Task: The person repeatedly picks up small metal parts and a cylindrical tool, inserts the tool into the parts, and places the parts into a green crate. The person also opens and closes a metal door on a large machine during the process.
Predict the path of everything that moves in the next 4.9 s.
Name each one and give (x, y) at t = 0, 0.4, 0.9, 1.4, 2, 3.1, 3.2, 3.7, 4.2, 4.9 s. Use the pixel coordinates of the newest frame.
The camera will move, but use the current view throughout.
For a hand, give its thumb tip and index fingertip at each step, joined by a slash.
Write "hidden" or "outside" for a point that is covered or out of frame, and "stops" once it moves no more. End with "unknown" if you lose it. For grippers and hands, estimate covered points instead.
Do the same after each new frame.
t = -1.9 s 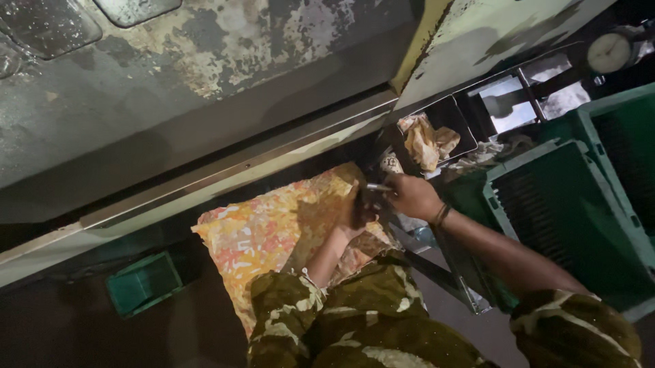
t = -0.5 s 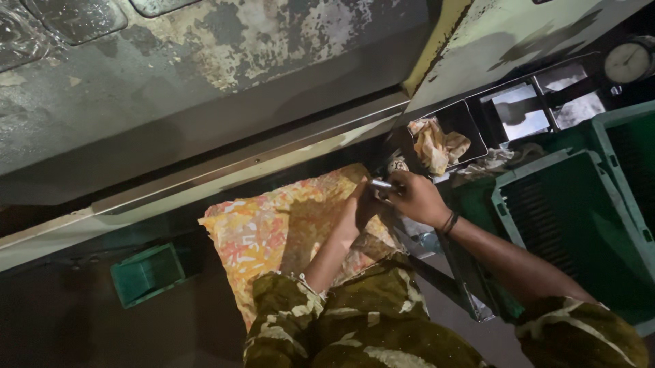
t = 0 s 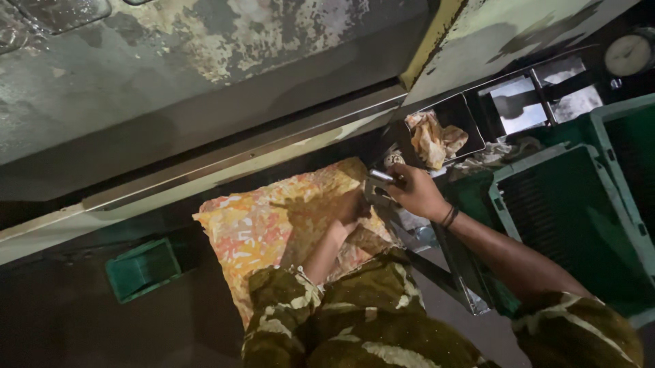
shiny-tipped metal rod: (384, 177) (384, 177) (384, 176) (382, 177) (382, 177) (391, 165) (390, 167) (391, 165) (371, 181) (365, 186)
flat notched metal snap gauge: (374, 194) (358, 206) (355, 204) (358, 203) (357, 201) (366, 187) (366, 188) (372, 181) (367, 188) (369, 192)
left hand: (362, 181)/(370, 193) (354, 188)/(360, 195) (366, 196)/(368, 198) (365, 207)/(359, 201) (363, 201)/(359, 204) (351, 180)/(369, 177) (351, 179)/(375, 178) (363, 177)/(373, 182) (354, 175)/(373, 180) (360, 177)/(372, 182)

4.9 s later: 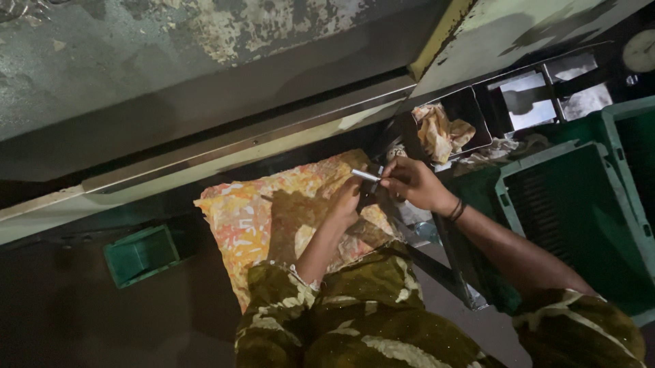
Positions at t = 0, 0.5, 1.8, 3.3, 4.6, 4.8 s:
shiny-tipped metal rod: (368, 177) (376, 178) (398, 155) (373, 174) (385, 161) (399, 152)
U-shaped metal block gauge: hidden hidden (331, 167) (369, 186) (360, 195) (361, 202)
left hand: (363, 169)/(376, 174) (367, 177)/(377, 176) (329, 167)/(333, 153) (354, 166)/(369, 172) (354, 170)/(368, 172) (360, 174)/(376, 175)
right hand: (384, 184)/(385, 177) (381, 188)/(384, 184) (388, 173)/(391, 174) (383, 184)/(382, 172) (387, 173)/(392, 175) (396, 164)/(398, 168)

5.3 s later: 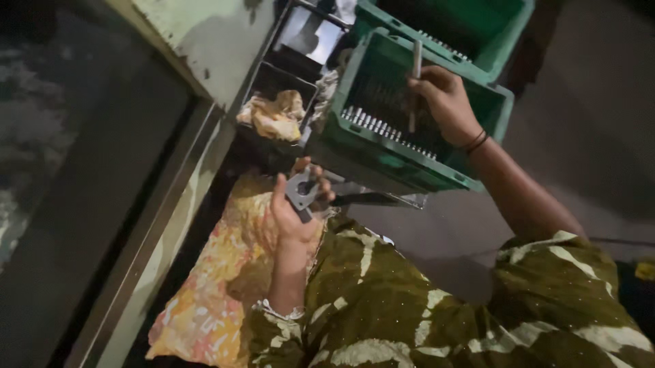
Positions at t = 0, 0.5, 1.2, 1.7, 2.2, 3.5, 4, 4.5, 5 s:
shiny-tipped metal rod: (414, 86) (414, 129) hidden hidden hidden hidden hidden hidden hidden
flat notched metal snap gauge: (301, 190) (330, 191) (320, 186) (316, 188) (312, 183) (260, 186) (296, 169) (296, 179) (291, 177)
U-shaped metal block gauge: (304, 214) (331, 214) (324, 208) (315, 210) (311, 204) hidden hidden hidden hidden
dark metal rod: hidden hidden hidden hidden hidden (251, 132) (263, 121) (272, 121) (275, 124)
left hand: (277, 175)/(305, 161) (313, 174)/(337, 162) (298, 171)/(323, 160) (295, 171)/(319, 161) (291, 169)/(312, 159) (238, 178)/(246, 171) (279, 154)/(288, 156) (287, 184)/(290, 169) (273, 173)/(282, 163)
right hand: (415, 82)/(409, 78) (409, 124)/(412, 129) (467, 17)/outside (422, 28)/(425, 25) (413, 19)/(410, 19) (271, 120)/(264, 122) (279, 90)/(263, 115) (282, 96)/(269, 117) (284, 98)/(274, 120)

